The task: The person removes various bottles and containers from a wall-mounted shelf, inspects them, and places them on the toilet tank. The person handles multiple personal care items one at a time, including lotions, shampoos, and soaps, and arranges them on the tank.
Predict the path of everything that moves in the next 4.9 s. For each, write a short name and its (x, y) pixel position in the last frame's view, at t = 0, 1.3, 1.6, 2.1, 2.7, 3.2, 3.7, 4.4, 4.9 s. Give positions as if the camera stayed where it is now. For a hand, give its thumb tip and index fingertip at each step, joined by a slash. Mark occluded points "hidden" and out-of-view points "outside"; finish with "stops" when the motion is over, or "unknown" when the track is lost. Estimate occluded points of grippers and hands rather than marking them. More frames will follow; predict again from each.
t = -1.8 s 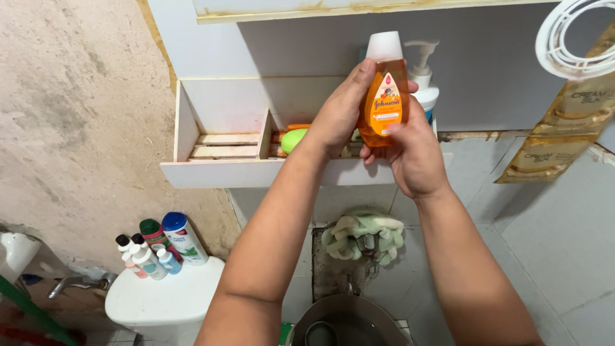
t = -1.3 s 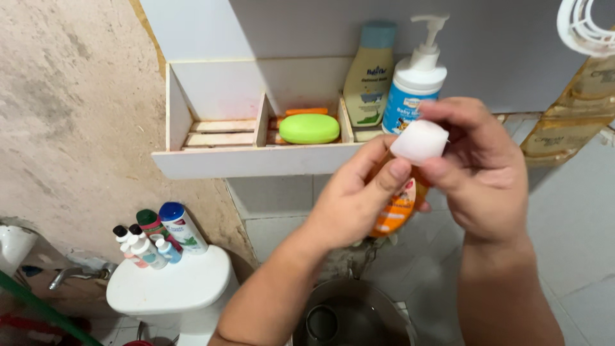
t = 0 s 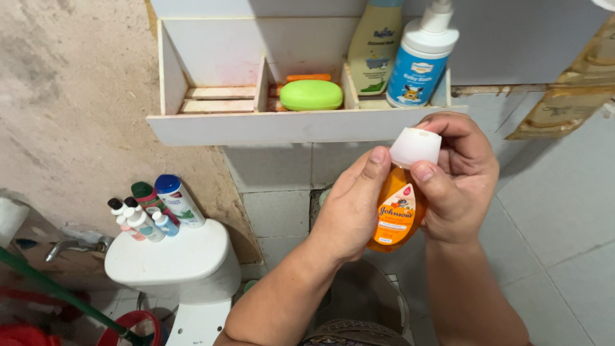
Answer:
orange Johnson's bottle with white cap: (401, 197) (188, 214) (198, 218) (195, 218) (183, 221) stops
white and blue baby bath pump bottle: (421, 62) (421, 62) (421, 62) (421, 62) (421, 62) (421, 62) (459, 40) (460, 54) (473, 118)
left hand: (377, 151)/(412, 160) (179, 221)/(162, 208) (198, 232)/(199, 227) (200, 232)/(202, 228) (188, 192)/(183, 185) (364, 104)/(362, 81) (465, 31)/outside (449, 4)/(472, 6) (496, 150)/(478, 75)
right hand: (420, 162)/(428, 137) (187, 226)/(188, 209) (198, 225)/(203, 212) (200, 229)/(209, 219) (219, 198)/(220, 195) (414, 135)/(389, 137) (437, 83)/(470, 40) (510, 49)/outside (543, 114)/(529, 54)

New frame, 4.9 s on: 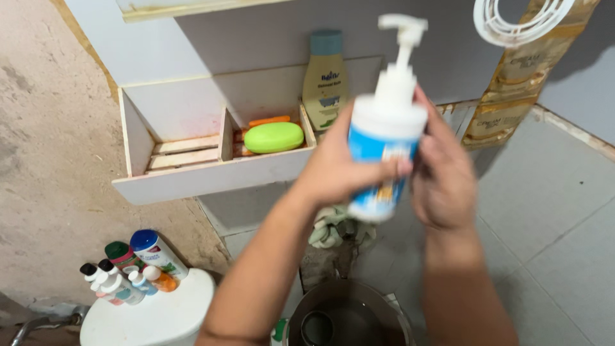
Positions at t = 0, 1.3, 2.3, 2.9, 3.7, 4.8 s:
white and blue baby bath pump bottle: (384, 144) (376, 219) (362, 230) (354, 218) (327, 204) (306, 198)
left hand: (403, 168)/(384, 109) (394, 245)/(372, 195) (372, 248)/(371, 198) (337, 191)/(353, 180) (286, 172)/(338, 165) (311, 212)/(291, 167)
right hand: (427, 136)/(414, 90) (383, 196)/(373, 165) (406, 145)/(377, 150) (397, 128)/(375, 147) (327, 271)/(350, 184) (335, 218)/(344, 157)

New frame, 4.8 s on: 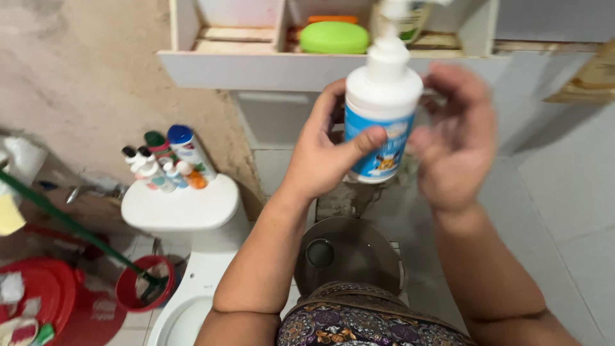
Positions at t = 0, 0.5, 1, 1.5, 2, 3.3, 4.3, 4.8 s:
white and blue baby bath pump bottle: (381, 115) (271, 150) (194, 186) (155, 195) (140, 173) (150, 181) (139, 194) (139, 194)
left hand: (380, 134)/(361, 81) (263, 177)/(245, 127) (191, 204)/(166, 179) (154, 210)/(133, 193) (152, 185)/(122, 172) (159, 195)/(135, 177) (145, 152)/(131, 131) (371, 48)/(371, 9)
right hand: (416, 142)/(445, 70) (272, 103)/(257, 68) (190, 212)/(187, 168) (153, 212)/(154, 181) (161, 207)/(170, 183) (169, 215)/(174, 187) (164, 155)/(170, 105) outside

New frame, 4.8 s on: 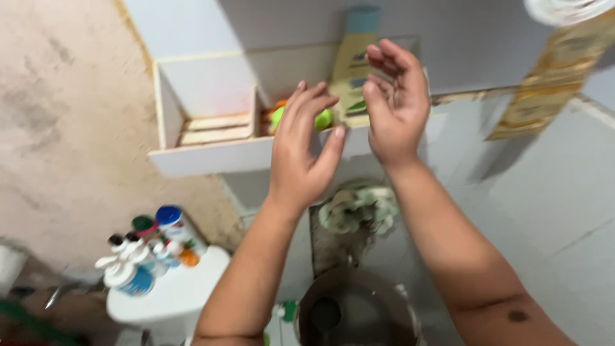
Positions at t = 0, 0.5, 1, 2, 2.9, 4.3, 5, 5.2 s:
yellow Babyflo bottle with blue cap: (356, 69) (378, 64) (411, 60) (388, 108) (401, 130) (247, 244) (179, 268) (161, 272)
left hand: (332, 129)/(326, 102) (369, 78)/(357, 38) (393, 72)/(400, 41) (367, 117)/(404, 101) (354, 131)/(430, 94) (253, 271)/(230, 222) (188, 281)/(161, 279) (178, 287)/(179, 284)
right hand: (363, 85)/(385, 46) (378, 81)/(388, 53) (444, 43)/(420, 31) (398, 197)/(421, 110) (437, 181)/(431, 167) (261, 175)/(239, 187) (169, 269)/(165, 244) (162, 273)/(159, 255)

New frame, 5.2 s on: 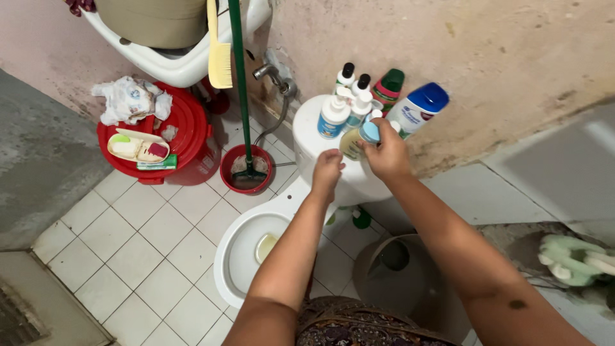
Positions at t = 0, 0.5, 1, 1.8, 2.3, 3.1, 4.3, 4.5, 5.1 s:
yellow Babyflo bottle with blue cap: (358, 140) (354, 133) (377, 130) stops
left hand: (341, 155)/(338, 151) (342, 150)/(344, 146) (376, 125)/(374, 112) outside unknown
right hand: (359, 142)/(371, 124) (354, 134)/(365, 111) (432, 132)/(470, 103) outside unknown

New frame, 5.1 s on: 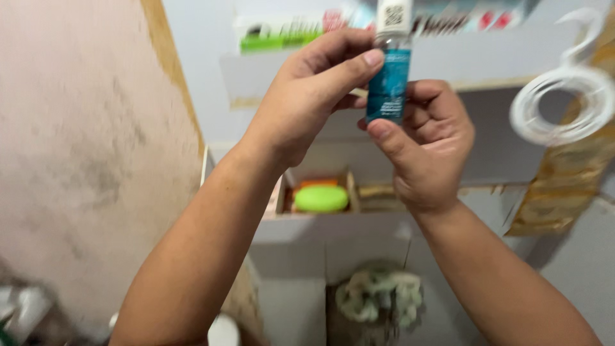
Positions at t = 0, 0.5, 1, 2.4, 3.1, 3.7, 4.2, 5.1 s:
small teal spray bottle: (389, 75) (341, 128) (208, 229) outside (161, 344) outside (178, 332) hidden
clear spray bottle cap with QR sticker: (394, 15) (333, 90) (203, 197) outside (135, 323) (177, 341) (180, 320) hidden
left hand: (368, 56)/(378, 42) (321, 116)/(332, 102) (194, 223)/(201, 208) outside/(43, 331) (131, 332)/(149, 309) outside (178, 345)/(169, 335) (147, 294)/(123, 280)
right hand: (379, 120)/(398, 94) (338, 161)/(353, 141) (205, 261)/(215, 237) outside/(137, 342) (153, 342)/(149, 340) outside/(187, 341) (180, 344)/(187, 327) (186, 281)/(185, 270)

